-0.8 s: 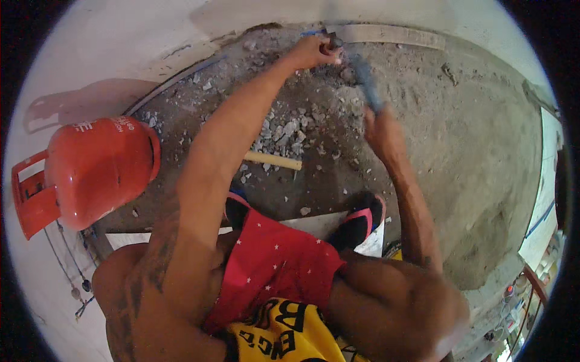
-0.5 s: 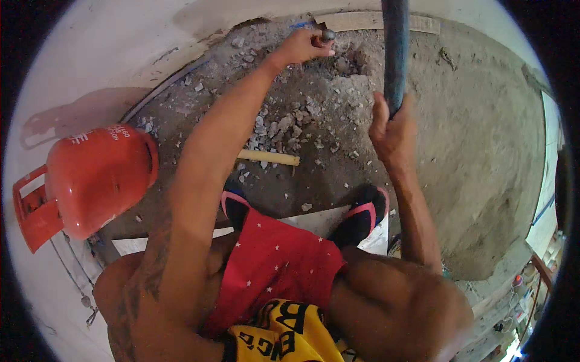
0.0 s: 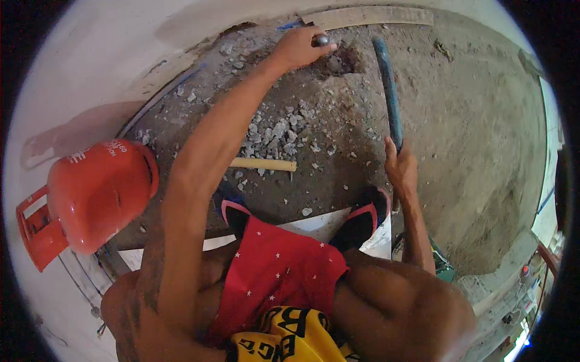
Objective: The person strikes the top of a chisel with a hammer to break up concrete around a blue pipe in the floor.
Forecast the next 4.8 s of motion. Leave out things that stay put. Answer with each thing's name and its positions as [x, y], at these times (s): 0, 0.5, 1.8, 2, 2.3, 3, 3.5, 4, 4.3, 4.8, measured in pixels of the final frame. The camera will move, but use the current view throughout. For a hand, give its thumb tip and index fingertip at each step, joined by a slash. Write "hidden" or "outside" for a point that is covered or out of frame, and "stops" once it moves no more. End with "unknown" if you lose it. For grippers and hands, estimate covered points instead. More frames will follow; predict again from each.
steel chisel with orange grip: [320, 42] [286, 51] [301, 49] [317, 53] [304, 54] [313, 55] [312, 72] [301, 77] [306, 89] [304, 58]
long blue-gray metal bar (hammer): [392, 113] [394, 127] [374, 69] [362, 78] [400, 60] [361, 78] [403, 112] [400, 107] [398, 114] [393, 114]
left hand: [336, 47]/[325, 36] [295, 38]/[295, 39] [329, 66]/[320, 64] [329, 64]/[325, 63] [326, 65]/[321, 64] [334, 70]/[327, 68] [331, 61]/[327, 77] [323, 66]/[321, 80] [343, 76]/[336, 82] [325, 54]/[320, 70]
right hand: [392, 140]/[399, 148] [394, 155]/[397, 167] [372, 109]/[389, 114] [364, 114]/[382, 115] [368, 104]/[389, 109] [368, 124]/[386, 129] [397, 148]/[400, 159] [399, 150]/[402, 161] [400, 154]/[403, 163] [394, 157]/[401, 167]

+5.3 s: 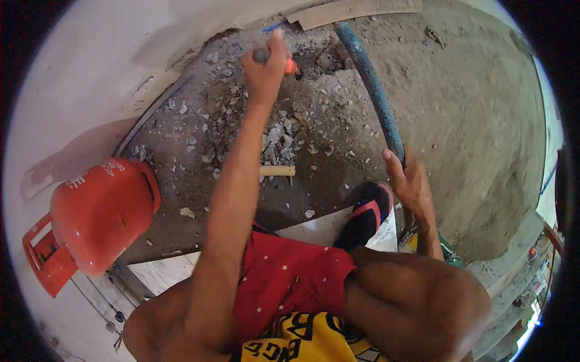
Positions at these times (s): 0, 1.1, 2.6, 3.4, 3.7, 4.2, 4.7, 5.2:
steel chisel with orange grip: [281, 63] [296, 62] [292, 61] [297, 68] [297, 68] [288, 63] [291, 67] [300, 52]
long blue-gray metal bar (hammer): [382, 110] [341, 66] [350, 65] [412, 66] [400, 65] [382, 106] [384, 125] [391, 110]
left hand: [285, 38]/[291, 62] [304, 44]/[307, 61] [319, 64]/[314, 56] [247, 53]/[241, 40] [214, 66]/[213, 60] [304, 45]/[306, 53] [276, 45]/[281, 66] [306, 24]/[304, 31]
right hand: [388, 152]/[396, 159] [363, 111]/[383, 114] [363, 119]/[382, 117] [400, 73]/[405, 95] [391, 82]/[402, 92] [400, 137]/[412, 141] [398, 156]/[407, 160] [402, 150]/[410, 158]

